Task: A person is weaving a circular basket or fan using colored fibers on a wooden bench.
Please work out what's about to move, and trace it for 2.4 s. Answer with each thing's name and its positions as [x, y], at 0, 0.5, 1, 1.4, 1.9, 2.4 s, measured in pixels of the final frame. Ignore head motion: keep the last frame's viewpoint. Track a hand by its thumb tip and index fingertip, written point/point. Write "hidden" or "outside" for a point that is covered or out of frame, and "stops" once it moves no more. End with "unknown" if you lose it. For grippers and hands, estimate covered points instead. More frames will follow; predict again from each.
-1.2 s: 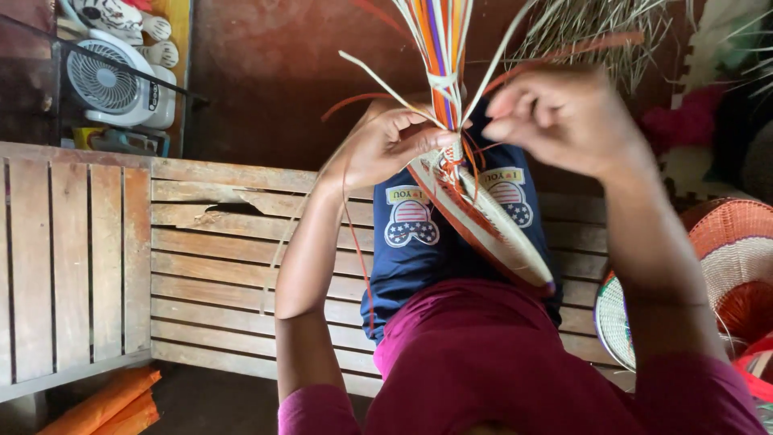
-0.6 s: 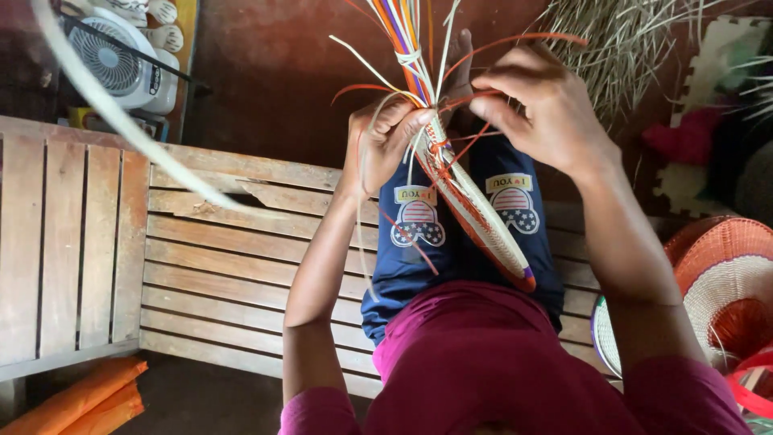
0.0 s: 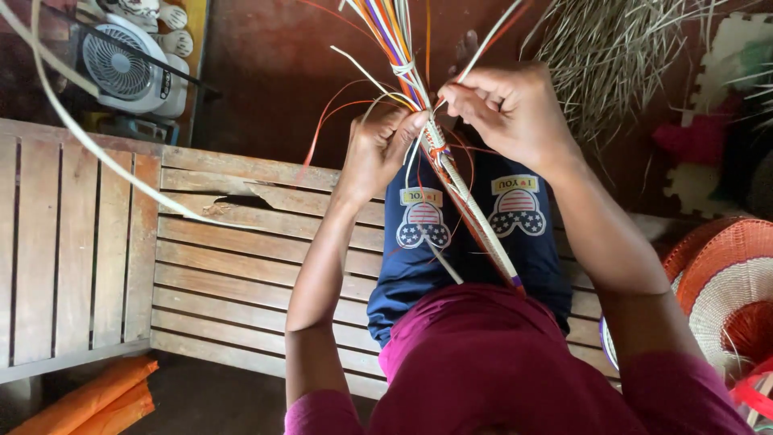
round woven fan with fiber handle: [452, 176] [437, 136] [438, 182] [432, 200] [423, 184] [437, 198]
left hand: [424, 118]/[413, 137] [428, 112]/[426, 131] [423, 128]/[398, 140] [394, 116]/[371, 146] [396, 119]/[397, 115] [409, 122]/[421, 102]
right hand: [446, 99]/[440, 94] [416, 182]/[419, 195] [415, 119]/[417, 141] [420, 177]/[412, 183] [402, 87]/[404, 98] [410, 143]/[412, 150]

